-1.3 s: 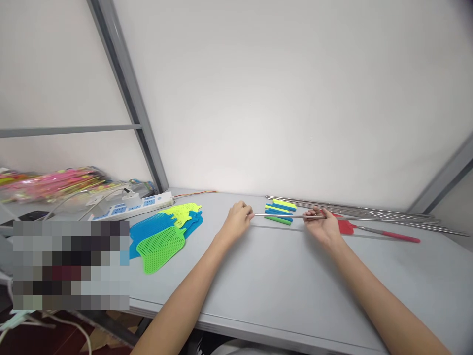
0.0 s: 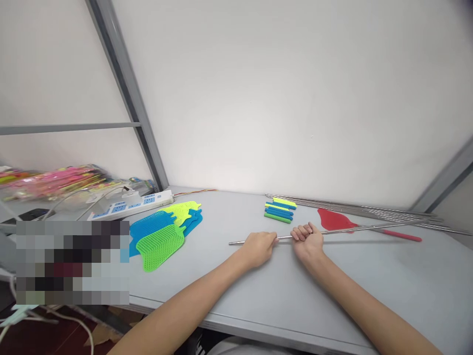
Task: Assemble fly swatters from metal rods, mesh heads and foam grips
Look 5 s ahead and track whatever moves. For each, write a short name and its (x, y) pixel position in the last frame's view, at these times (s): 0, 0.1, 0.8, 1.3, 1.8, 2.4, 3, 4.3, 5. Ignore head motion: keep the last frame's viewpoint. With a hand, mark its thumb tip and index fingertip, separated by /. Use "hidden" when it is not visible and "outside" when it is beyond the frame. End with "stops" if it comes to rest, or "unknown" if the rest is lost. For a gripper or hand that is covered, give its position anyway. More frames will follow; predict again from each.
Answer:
long silver metal rod: (327, 233) (327, 233) (329, 237) (327, 236) (326, 235) (326, 227) (331, 223) (329, 218) (327, 214)
right hand: (309, 223)/(311, 234) (308, 225)/(311, 235) (308, 227)/(310, 238) (309, 226)/(310, 237) (306, 227)/(308, 239) (305, 222)/(309, 230) (312, 221)/(319, 224) (313, 210)/(318, 223) (311, 208)/(313, 222)

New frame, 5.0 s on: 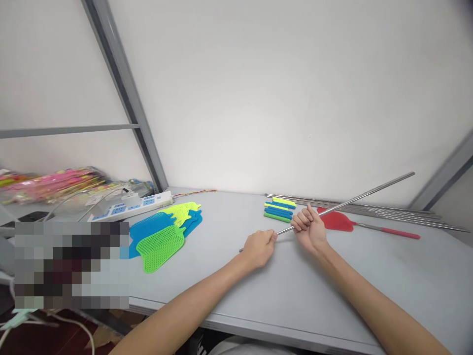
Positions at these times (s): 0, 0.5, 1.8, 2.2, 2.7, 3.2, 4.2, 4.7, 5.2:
long silver metal rod: (325, 212) (325, 212) (337, 205) (331, 209) (327, 216) (333, 212) (333, 213) (334, 217) (336, 218)

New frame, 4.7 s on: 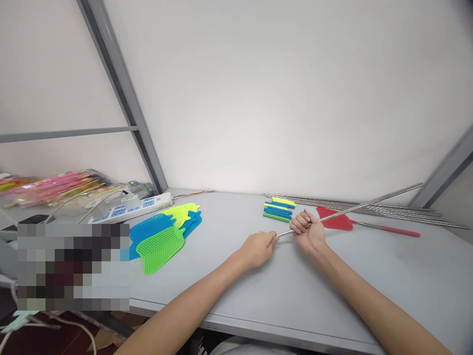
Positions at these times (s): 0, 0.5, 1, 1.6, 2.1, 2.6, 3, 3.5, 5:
long silver metal rod: (333, 216) (335, 217) (333, 219) (332, 222) (331, 217) (326, 219) (323, 220) (322, 223) (330, 226)

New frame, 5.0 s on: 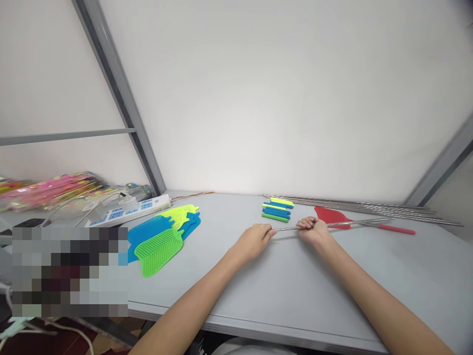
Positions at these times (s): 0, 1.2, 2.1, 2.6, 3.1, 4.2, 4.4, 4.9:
long silver metal rod: (327, 225) (332, 230) (343, 227) (347, 227) (351, 225) (340, 223) (341, 220) (342, 215)
left hand: (275, 231)/(269, 241) (275, 238)/(268, 247) (277, 240)/(271, 249) (278, 242)/(272, 251) (281, 243)/(274, 254) (282, 241)/(278, 255) (284, 240)/(280, 253) (284, 239)/(284, 245)
right hand: (308, 220)/(314, 223) (310, 223)/(315, 230) (309, 221)/(312, 231) (308, 221)/(310, 231) (308, 221)/(308, 233) (303, 221)/(306, 231) (304, 218)/(307, 227) (311, 212)/(314, 221)

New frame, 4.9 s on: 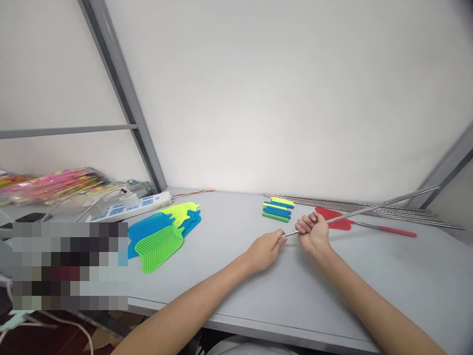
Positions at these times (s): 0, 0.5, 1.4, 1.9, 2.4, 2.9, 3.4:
long silver metal rod: (344, 216) (337, 216) (351, 218) (346, 213) (336, 206) (340, 211) (346, 217)
left hand: (285, 238)/(284, 245) (285, 243)/(279, 255) (286, 245)/(278, 258) (287, 244)/(280, 260) (283, 231)/(288, 252) (289, 236)/(286, 246) (286, 238)/(279, 252)
right hand: (312, 212)/(315, 221) (307, 215)/(309, 225) (307, 219)/(305, 233) (306, 219)/(304, 233) (305, 210)/(306, 223) (302, 212)/(302, 224) (305, 217)/(303, 229)

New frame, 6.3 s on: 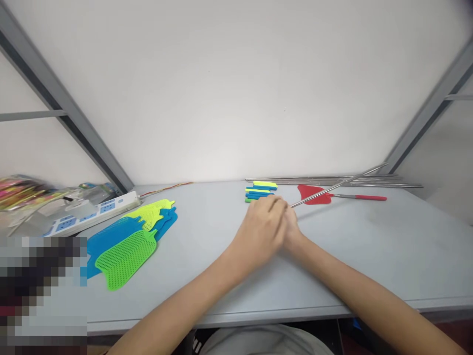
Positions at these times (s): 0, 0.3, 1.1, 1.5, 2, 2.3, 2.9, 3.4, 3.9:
long silver metal rod: (313, 196) (304, 202) (307, 193) (305, 195) (306, 197) (297, 202) (294, 206) stops
left hand: (287, 215)/(295, 209) (267, 220)/(277, 205) (267, 217)/(266, 222) (271, 219)/(267, 226) (269, 223)/(267, 233) (264, 224)/(262, 234) (260, 226)/(258, 238) (259, 227)/(259, 241) (260, 226)/(259, 242)
right hand: (282, 196)/(277, 206) (275, 197)/(268, 203) (301, 185)/(302, 191) (302, 182)/(306, 189) (302, 184)/(305, 192) (296, 185)/(300, 195) (293, 189)/(297, 199) (293, 188)/(296, 200) unknown

